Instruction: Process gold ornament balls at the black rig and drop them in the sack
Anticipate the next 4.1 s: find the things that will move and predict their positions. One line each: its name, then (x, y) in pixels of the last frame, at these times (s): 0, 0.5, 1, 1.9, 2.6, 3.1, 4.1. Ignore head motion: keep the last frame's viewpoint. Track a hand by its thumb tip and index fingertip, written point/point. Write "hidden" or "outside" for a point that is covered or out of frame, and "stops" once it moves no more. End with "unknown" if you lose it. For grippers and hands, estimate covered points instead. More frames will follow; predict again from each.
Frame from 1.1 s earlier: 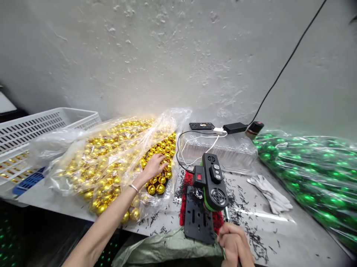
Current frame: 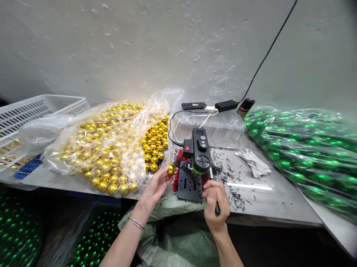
gold ornament ball: (171, 170) (185, 178) (192, 180) (192, 179) (173, 241) hidden hidden
gold ornament ball: hidden hidden hidden hidden hidden (165, 169) (191, 181)
black-handled rig lever: (214, 194) (217, 193) (217, 195) (207, 194) (216, 191) stops
left hand: (168, 166)/(171, 166) (187, 181)/(185, 174) (192, 184)/(191, 177) (193, 185)/(191, 177) (163, 176)/(164, 168) (168, 170)/(167, 165) (192, 184)/(192, 176)

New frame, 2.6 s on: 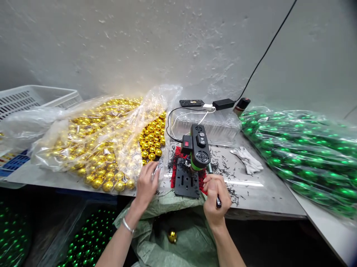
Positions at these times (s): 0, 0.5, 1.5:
gold ornament ball: hidden (163, 166) (188, 177)
left hand: (161, 173)/(162, 165) (166, 166)/(165, 162) (189, 180)/(190, 172)

